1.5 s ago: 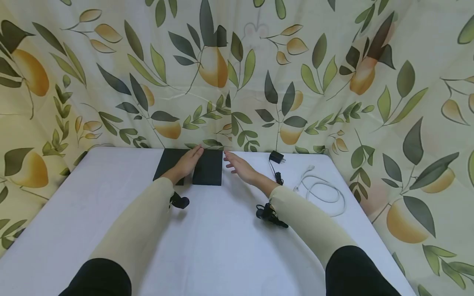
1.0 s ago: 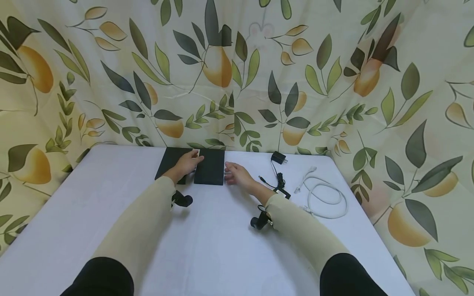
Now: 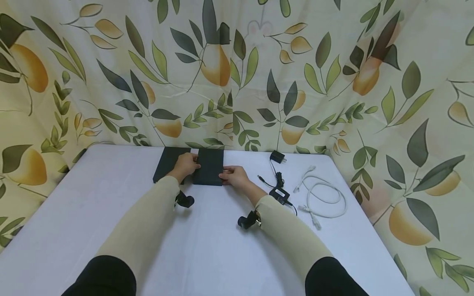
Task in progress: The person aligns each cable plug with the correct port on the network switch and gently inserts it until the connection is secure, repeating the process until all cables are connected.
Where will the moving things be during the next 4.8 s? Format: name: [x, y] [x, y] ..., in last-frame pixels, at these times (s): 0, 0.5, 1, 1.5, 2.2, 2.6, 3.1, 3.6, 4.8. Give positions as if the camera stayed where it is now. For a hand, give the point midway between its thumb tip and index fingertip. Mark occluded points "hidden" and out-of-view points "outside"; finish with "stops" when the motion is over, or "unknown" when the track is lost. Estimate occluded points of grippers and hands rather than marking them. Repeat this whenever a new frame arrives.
black network switch: [209, 167] [210, 171] [212, 177] [213, 182] [213, 191] [213, 191] [214, 191] stops
left hand: [207, 161] [208, 165] [209, 171] [210, 177] [209, 186] [209, 189] [206, 199] stops
right hand: [230, 172] [231, 176] [233, 183] [235, 188] [235, 198] [237, 192] [237, 168] [239, 174] [235, 172]

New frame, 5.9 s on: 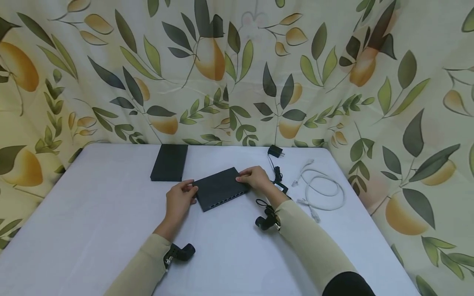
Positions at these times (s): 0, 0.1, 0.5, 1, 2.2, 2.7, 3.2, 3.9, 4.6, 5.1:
black network switch: [220, 188] [220, 188] [223, 186] [224, 185] [225, 176] stops
left hand: [204, 184] [205, 183] [206, 178] [210, 175] stops
right hand: [246, 176] [247, 177] [250, 180] [253, 184] [253, 178] [255, 179] [267, 189] [276, 204] [277, 201] [266, 206]

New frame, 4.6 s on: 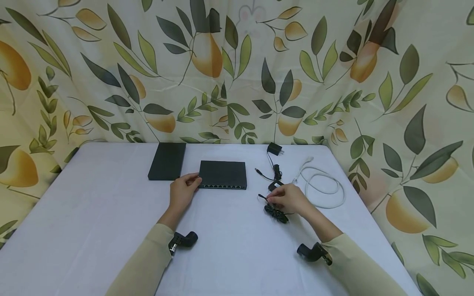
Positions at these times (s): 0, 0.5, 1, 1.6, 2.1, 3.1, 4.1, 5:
right hand: [276, 200] [265, 205] [258, 211] [252, 211] [249, 210] [251, 201] stops

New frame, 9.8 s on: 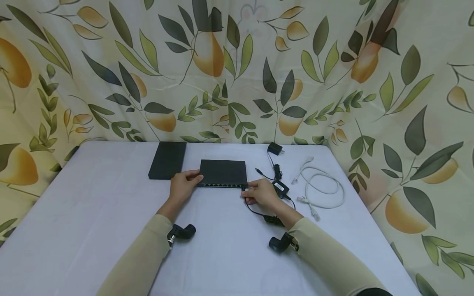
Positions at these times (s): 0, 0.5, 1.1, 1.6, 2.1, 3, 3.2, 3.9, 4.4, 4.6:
black power adapter with white label and bundled cord: [280, 188] [281, 188] [276, 220] [276, 220] [279, 189] [277, 189] [277, 189] [269, 186] [263, 185] [258, 182]
right hand: [252, 189] [253, 189] [261, 184] [289, 177] [295, 189] [291, 191] [290, 189] [283, 186] [277, 183] [273, 180]

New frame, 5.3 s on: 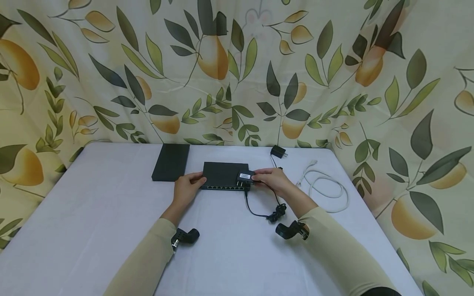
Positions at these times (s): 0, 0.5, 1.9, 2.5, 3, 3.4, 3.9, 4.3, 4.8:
black power adapter with white label and bundled cord: [246, 178] [238, 175] [238, 177] [238, 177] [238, 178] [237, 178] [231, 177] [229, 176] [224, 175]
right hand: [261, 175] [254, 173] [265, 171] [285, 193] [282, 198] [280, 198] [277, 190] [275, 184] [267, 177]

